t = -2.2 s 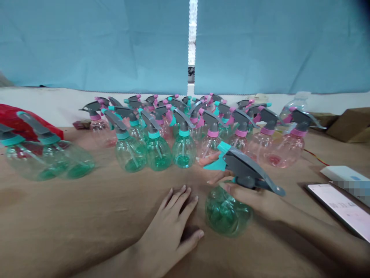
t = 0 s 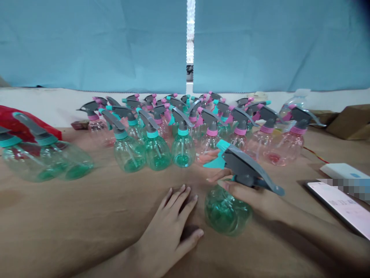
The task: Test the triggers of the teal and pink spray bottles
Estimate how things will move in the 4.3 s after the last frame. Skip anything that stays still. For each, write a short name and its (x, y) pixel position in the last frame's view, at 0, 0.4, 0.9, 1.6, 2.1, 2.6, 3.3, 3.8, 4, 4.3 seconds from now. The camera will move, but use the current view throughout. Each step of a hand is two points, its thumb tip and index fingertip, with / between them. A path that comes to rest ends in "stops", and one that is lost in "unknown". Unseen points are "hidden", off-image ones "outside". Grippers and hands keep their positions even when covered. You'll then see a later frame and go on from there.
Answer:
teal spray bottle: (233, 195) (233, 195) (233, 195) (231, 194) (229, 193) (229, 193) (212, 199) (117, 219) (78, 206) (80, 172)
left hand: (201, 233)/(199, 199) (201, 232)/(199, 199) (201, 233)/(199, 199) (201, 232)/(199, 198) (200, 232)/(199, 199) (201, 232)/(199, 198) (198, 234)/(193, 194) (126, 245)/(112, 208) (85, 225)/(69, 195) (82, 185)/(67, 165)
right hand: (220, 183)/(205, 164) (220, 183)/(206, 165) (220, 182)/(205, 162) (213, 178)/(202, 155) (210, 180)/(205, 182) (215, 183)/(209, 187) (196, 188)/(183, 171) (59, 239)/(73, 194) (50, 237)/(70, 179) (105, 143)/(114, 128)

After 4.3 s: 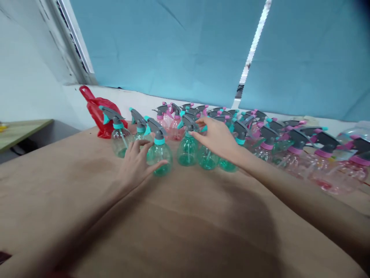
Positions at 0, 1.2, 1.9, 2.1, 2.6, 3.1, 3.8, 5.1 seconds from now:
teal spray bottle: (159, 151) (166, 137) stops
teal spray bottle: (188, 144) (190, 155) (236, 189) (259, 196) (281, 194) (293, 189) stops
left hand: (166, 161)/(156, 144) (177, 158)/(166, 138) (245, 215)/(230, 179) (272, 228)/(255, 188) (298, 232)/(275, 182) (265, 216)/(253, 187) (261, 212)/(252, 190) (261, 213)/(252, 191)
right hand: (193, 133)/(195, 124) (186, 135)/(195, 142) (261, 180)/(270, 181) (289, 193)/(277, 171) (298, 174)/(290, 167) (293, 168)/(281, 156) (296, 167)/(287, 154) (293, 164)/(282, 154)

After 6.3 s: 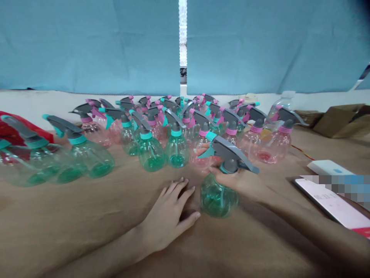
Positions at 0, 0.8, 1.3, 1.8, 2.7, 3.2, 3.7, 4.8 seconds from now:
right hand: (209, 167)/(208, 168) (215, 170)/(214, 171) (209, 167)/(205, 168) (208, 166)/(207, 170) (210, 169)/(206, 171) (207, 168)/(199, 165) (211, 170)/(200, 161) unknown

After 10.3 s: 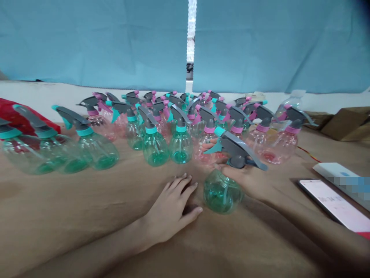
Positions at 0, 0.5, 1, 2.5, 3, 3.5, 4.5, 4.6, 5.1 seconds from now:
teal spray bottle: (227, 178) (230, 181) (221, 192) (125, 145) (124, 142) stops
teal spray bottle: (154, 141) (154, 141) (154, 141) (145, 146) (144, 148) (168, 215) (225, 187) (225, 183) (225, 182)
left hand: (200, 210)/(198, 186) (200, 211)/(200, 188) (207, 232)/(203, 187) (128, 156)/(113, 137) (119, 155)/(112, 142) (166, 226)/(162, 181) (214, 217)/(205, 175) (206, 212)/(198, 175) (198, 204)/(195, 180)
right hand: (217, 164)/(207, 158) (223, 167)/(218, 161) (205, 174)/(196, 160) (136, 130)/(154, 119) (141, 128)/(152, 127) (158, 185)/(190, 202) (211, 160)/(209, 155) (210, 157)/(211, 156) (212, 156)/(212, 158)

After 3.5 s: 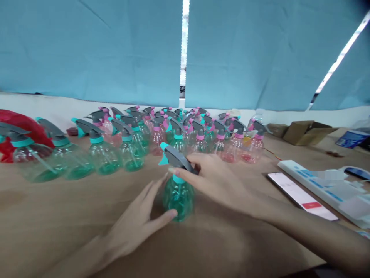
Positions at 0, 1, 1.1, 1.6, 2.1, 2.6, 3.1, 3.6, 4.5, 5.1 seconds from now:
teal spray bottle: (178, 189) (213, 175) stops
left hand: (172, 208)/(168, 175) (208, 201)/(199, 171) (201, 200)/(193, 173) (195, 196)/(191, 179) stops
right hand: (172, 168)/(192, 180) (204, 155)/(202, 153) (203, 153)/(203, 153) (204, 153)/(204, 155) (204, 154)/(199, 150) (204, 155)/(199, 149) (204, 155)/(198, 149) (205, 153)/(204, 157) (200, 159)/(197, 145) (204, 161)/(197, 148)

